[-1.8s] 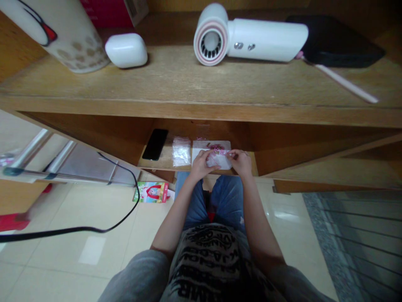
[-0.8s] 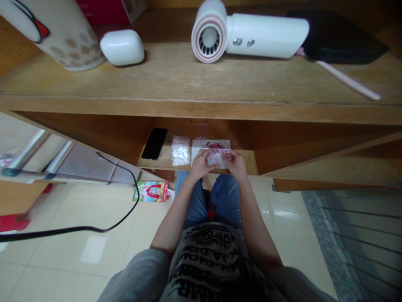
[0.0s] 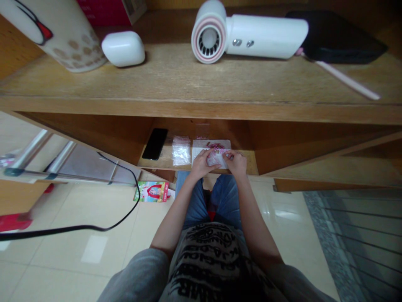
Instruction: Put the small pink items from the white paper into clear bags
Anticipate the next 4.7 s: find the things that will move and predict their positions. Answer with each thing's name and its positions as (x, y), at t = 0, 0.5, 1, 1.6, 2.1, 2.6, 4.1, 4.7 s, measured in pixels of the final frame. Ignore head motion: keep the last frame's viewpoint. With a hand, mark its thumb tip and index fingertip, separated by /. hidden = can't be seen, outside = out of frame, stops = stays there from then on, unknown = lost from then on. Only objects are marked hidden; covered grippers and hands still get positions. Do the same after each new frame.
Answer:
right hand: (225, 154)/(224, 155) (219, 156)/(218, 157) (230, 152)/(229, 151) (228, 153)/(227, 153) (218, 158)/(217, 159) (231, 153)/(230, 152) (222, 156)/(221, 156) (225, 151)/(225, 152)

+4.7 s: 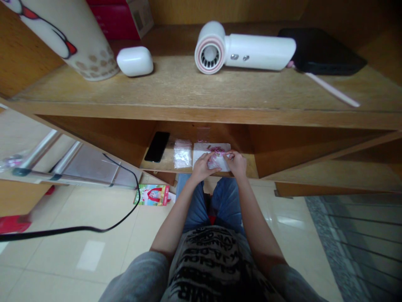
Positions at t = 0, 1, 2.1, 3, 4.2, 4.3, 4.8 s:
right hand: (225, 154)/(225, 155) (221, 160)/(219, 161) (209, 146)/(211, 146) (209, 147)/(210, 147) (218, 159)/(218, 160) (218, 159)/(218, 161) (217, 165)/(216, 166)

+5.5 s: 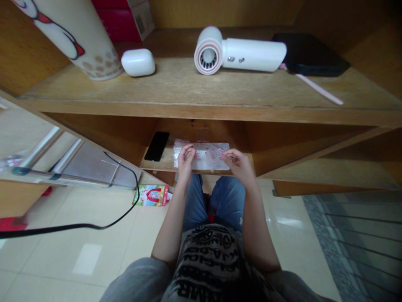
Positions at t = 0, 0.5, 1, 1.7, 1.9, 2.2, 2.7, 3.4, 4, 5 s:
clear zip bag: (210, 157) (214, 158) (212, 163) (212, 164) (212, 164) (212, 164) (212, 166) (211, 169) (211, 168) (201, 130)
left hand: (195, 150)/(194, 145) (208, 156)/(208, 156) (206, 153)/(207, 156) (203, 153)/(205, 156) (204, 154)/(206, 157) (205, 153)/(206, 156) (208, 154)/(209, 158) (212, 156)/(212, 159) (209, 155)/(210, 158) (177, 154)/(181, 155)
right hand: (223, 157)/(222, 157) (224, 157)/(223, 148) (221, 154)/(217, 161) (220, 153)/(216, 155) (221, 154)/(216, 156) (220, 153)/(217, 156) (217, 155)/(216, 160) (214, 157)/(212, 157) (214, 157)/(212, 157) (205, 128)/(204, 131)

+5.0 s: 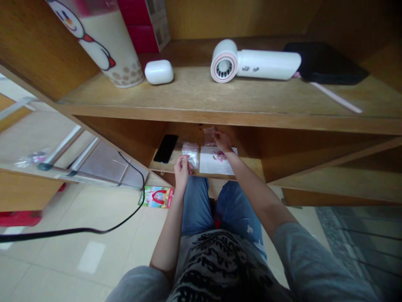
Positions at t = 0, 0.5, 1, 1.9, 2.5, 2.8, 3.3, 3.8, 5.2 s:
clear zip bag: hidden hidden hidden hidden hidden hidden (191, 159) (190, 156) (215, 166)
left hand: (186, 156)/(189, 157) (188, 156)/(190, 157) (189, 157)/(192, 158) (191, 157)/(193, 158) (192, 158)/(194, 159) (191, 158)/(193, 159) (190, 158)/(186, 154) (193, 160)/(184, 149) (223, 176)/(219, 154)
right hand: (213, 132)/(212, 135) (212, 134)/(212, 135) (215, 137)/(213, 136) (211, 139)/(211, 134) (207, 143)/(206, 144) (207, 143)/(205, 142) (208, 143)/(204, 140) (218, 144)/(220, 148) (222, 165)/(219, 167)

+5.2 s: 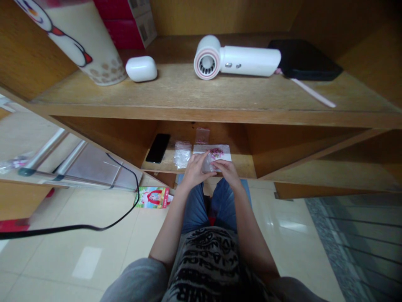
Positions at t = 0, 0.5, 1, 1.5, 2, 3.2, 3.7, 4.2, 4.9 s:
right hand: (213, 163)/(211, 165) (214, 163)/(212, 161) (218, 158)/(218, 159) stops

